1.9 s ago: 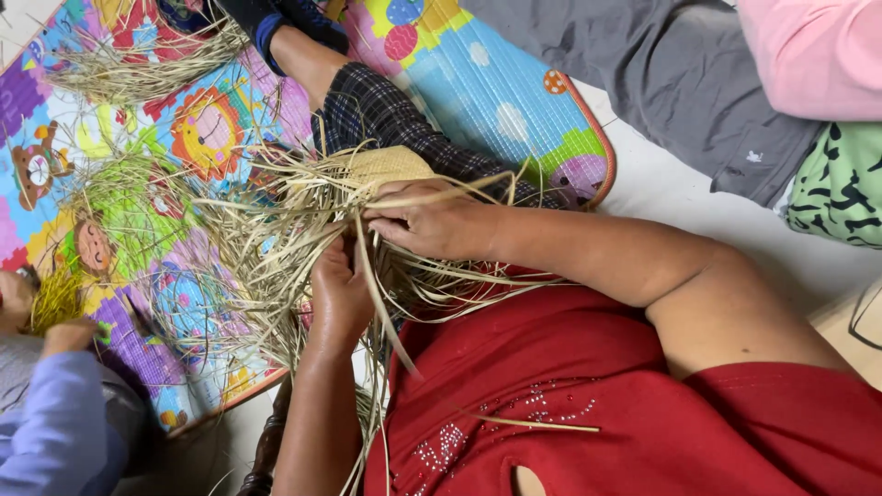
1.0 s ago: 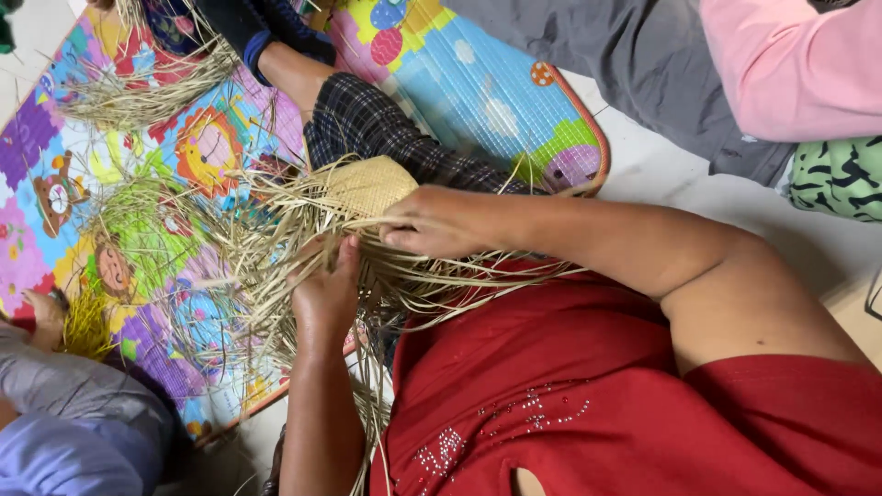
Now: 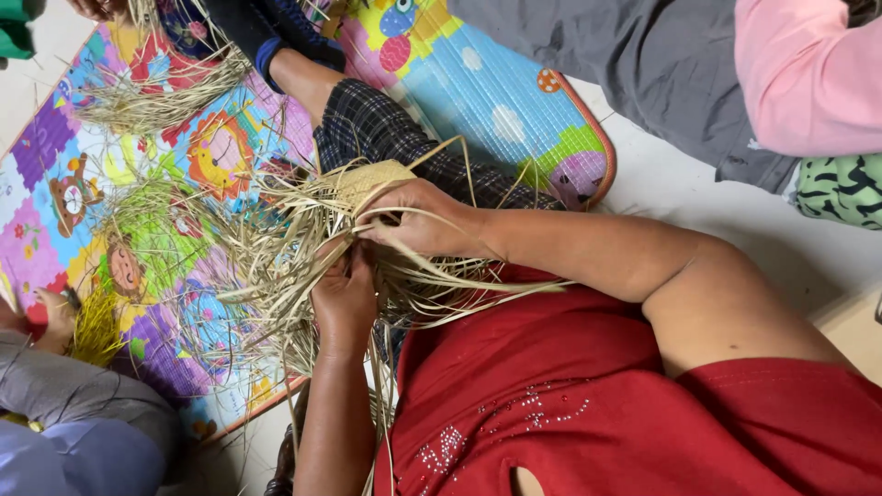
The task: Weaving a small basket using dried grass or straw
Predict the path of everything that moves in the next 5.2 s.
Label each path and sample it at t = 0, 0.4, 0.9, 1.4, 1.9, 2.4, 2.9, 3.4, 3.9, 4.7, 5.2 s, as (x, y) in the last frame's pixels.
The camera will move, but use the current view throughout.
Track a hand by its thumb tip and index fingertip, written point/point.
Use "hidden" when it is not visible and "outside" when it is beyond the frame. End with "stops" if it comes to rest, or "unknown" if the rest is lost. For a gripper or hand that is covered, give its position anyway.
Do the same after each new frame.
partly woven straw basket: (367, 196) (369, 200) (370, 197) (365, 191) (358, 195) (361, 200) (384, 225) (372, 192) (384, 212) (377, 217) (362, 201)
left hand: (361, 252)/(363, 237) (356, 236)/(354, 238) (353, 232)/(341, 239) (360, 240)/(357, 235) (353, 244)/(354, 235) (358, 236)/(337, 238) (361, 222)/(355, 216) (346, 226)/(340, 240) (356, 240)/(345, 253) (344, 242)/(347, 243) (346, 249)/(355, 249)
right hand: (368, 234)/(354, 227) (386, 247)/(374, 247) (381, 244)/(404, 246) (352, 229)/(340, 230) (371, 234)/(364, 233) (382, 242)/(389, 241) (341, 231)/(334, 226) (350, 245)/(363, 250) (347, 320)/(360, 318) (471, 213)/(451, 213) (370, 242)/(336, 239)

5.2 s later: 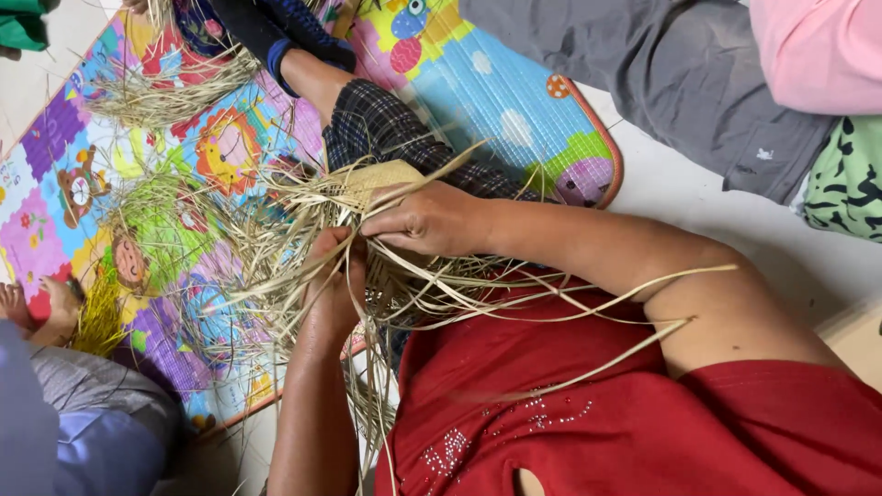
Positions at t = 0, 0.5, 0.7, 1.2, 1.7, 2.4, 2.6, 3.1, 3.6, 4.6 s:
partly woven straw basket: (376, 197) (372, 198) (378, 211) (373, 235) (380, 228) (416, 226) (417, 228) (381, 229) (379, 234) (369, 232)
left hand: (356, 244)/(364, 245) (352, 251)/(359, 254) (340, 260)/(346, 259) (331, 279)/(337, 277) (349, 279)/(345, 276) (408, 274)/(408, 274) (418, 290)/(415, 291) (385, 304)/(389, 293) (389, 286)/(394, 290) (399, 284)/(402, 286)
right hand: (382, 238)/(348, 233) (353, 238)/(338, 247) (340, 239)/(340, 240) (370, 216)/(371, 197) (396, 166)/(400, 178) (412, 179)/(394, 181) (424, 165)/(402, 163) (397, 249)/(375, 220) (393, 251)/(383, 244) (381, 315)/(395, 297)

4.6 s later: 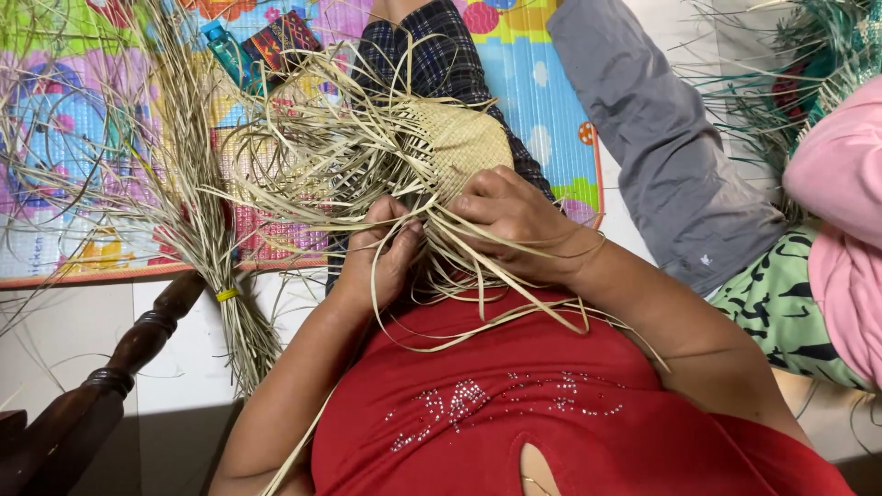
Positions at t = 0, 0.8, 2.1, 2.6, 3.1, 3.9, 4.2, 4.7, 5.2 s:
partly woven straw basket: (444, 156) (445, 156) (443, 152) (448, 147) (450, 150) (438, 136) (435, 141) (441, 142) (434, 135)
left hand: (418, 225)/(415, 229) (419, 226)/(427, 209) (421, 209)/(414, 214) (434, 213)/(424, 198) (424, 211)/(418, 202) (406, 199)/(394, 191) (401, 206)/(388, 193) (410, 193)/(399, 189) (397, 204)/(380, 189)
right hand: (440, 248)/(449, 237) (430, 222)/(415, 206) (441, 224)/(426, 210) (439, 208)/(417, 191) (450, 232)/(427, 216) (421, 199)/(406, 178) (431, 218)/(429, 210) (443, 221)/(448, 217) (430, 180)/(434, 174)

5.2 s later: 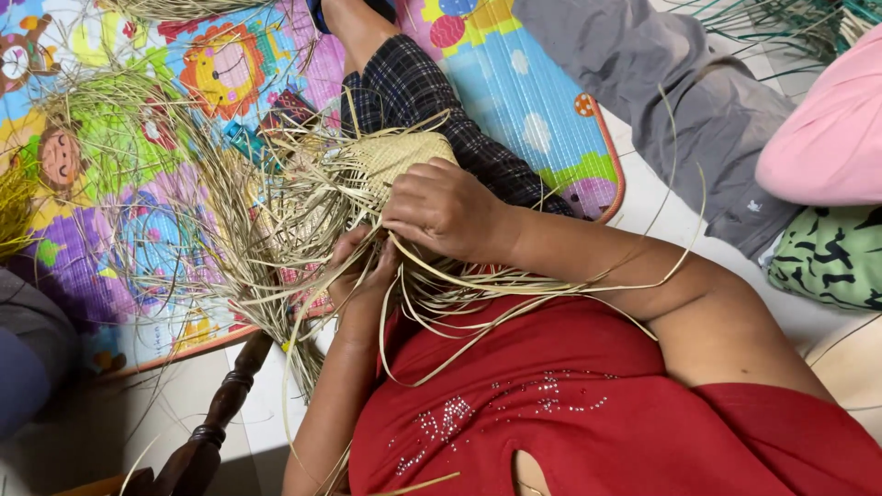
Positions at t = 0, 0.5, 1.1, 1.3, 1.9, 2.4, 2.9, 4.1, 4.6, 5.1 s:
partly woven straw basket: (394, 176) (393, 174) (410, 191) (411, 192) (414, 194) (417, 200) (407, 177) (402, 188) (401, 182) (399, 182)
left hand: (394, 241)/(374, 232) (399, 246)/(379, 238) (386, 238)/(364, 234) (384, 244)/(367, 246) (377, 241)/(367, 245) (394, 243)/(375, 259) (377, 247)/(375, 253) (399, 244)/(395, 233) stops
right hand: (384, 222)/(389, 215) (384, 221)/(390, 219) (394, 304)/(380, 301) (376, 331)/(360, 319) (369, 363)/(360, 352) (347, 385)/(348, 373) (408, 246)/(389, 237) (389, 238)/(424, 211) (395, 232)/(419, 212) (391, 239)/(408, 218)

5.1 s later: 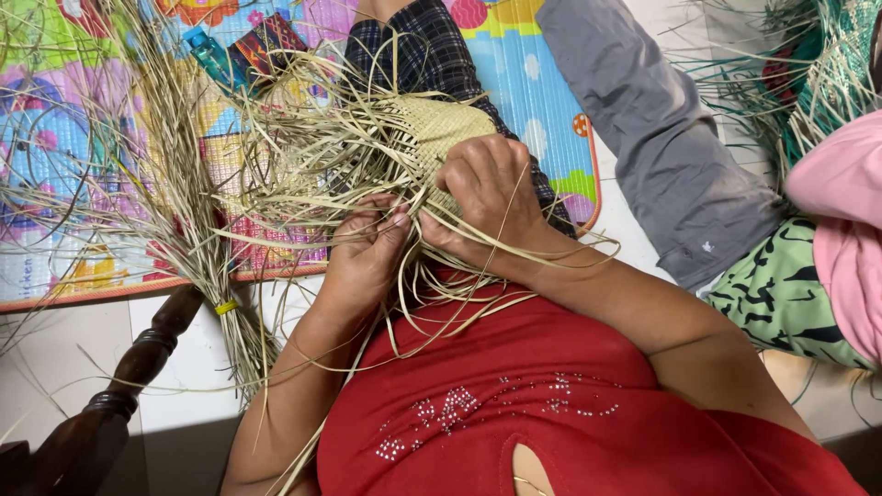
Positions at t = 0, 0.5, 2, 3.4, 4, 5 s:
left hand: (403, 218)/(407, 209) (400, 213)/(403, 200) (407, 224)/(399, 228) (335, 206)/(352, 206) (369, 226)/(369, 208) (352, 208)/(363, 206)
right hand: (414, 207)/(441, 188) (417, 214)/(438, 187) (424, 203)/(441, 205) (432, 190)/(427, 193) (434, 186)/(434, 196) (421, 214)/(422, 213)

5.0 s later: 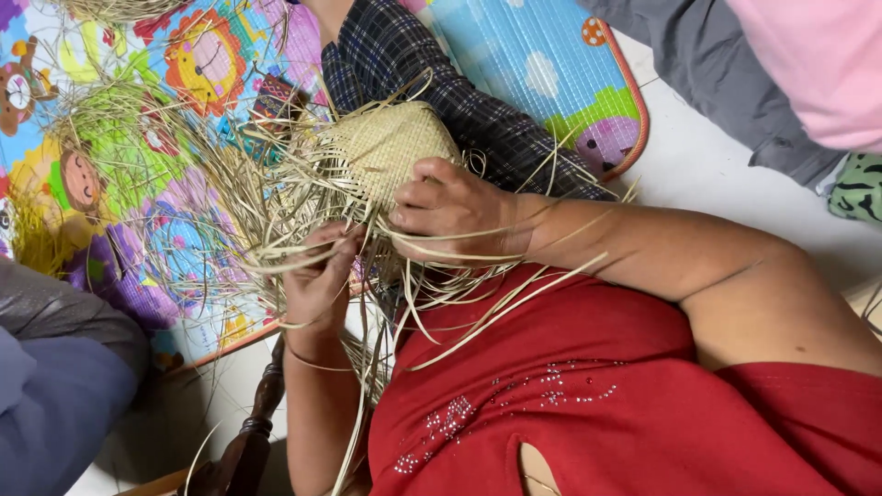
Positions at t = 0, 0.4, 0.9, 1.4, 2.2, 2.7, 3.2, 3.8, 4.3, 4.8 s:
left hand: (349, 243)/(358, 237) (351, 238)/(355, 230) (365, 229)/(361, 236) (355, 231)/(358, 236) (361, 230)/(367, 223) (367, 220)/(372, 226) (372, 227)/(354, 209) (376, 232)/(367, 225) (370, 227)/(369, 225) (379, 228)/(359, 216)
right hand: (386, 239)/(397, 231) (382, 241)/(389, 236) (375, 242)/(385, 237) (512, 229)/(458, 227) (359, 238)/(349, 218) (376, 236)/(379, 229) (359, 222)/(353, 218) (360, 219)/(355, 217) (373, 230)/(371, 229) (352, 231)/(346, 217)

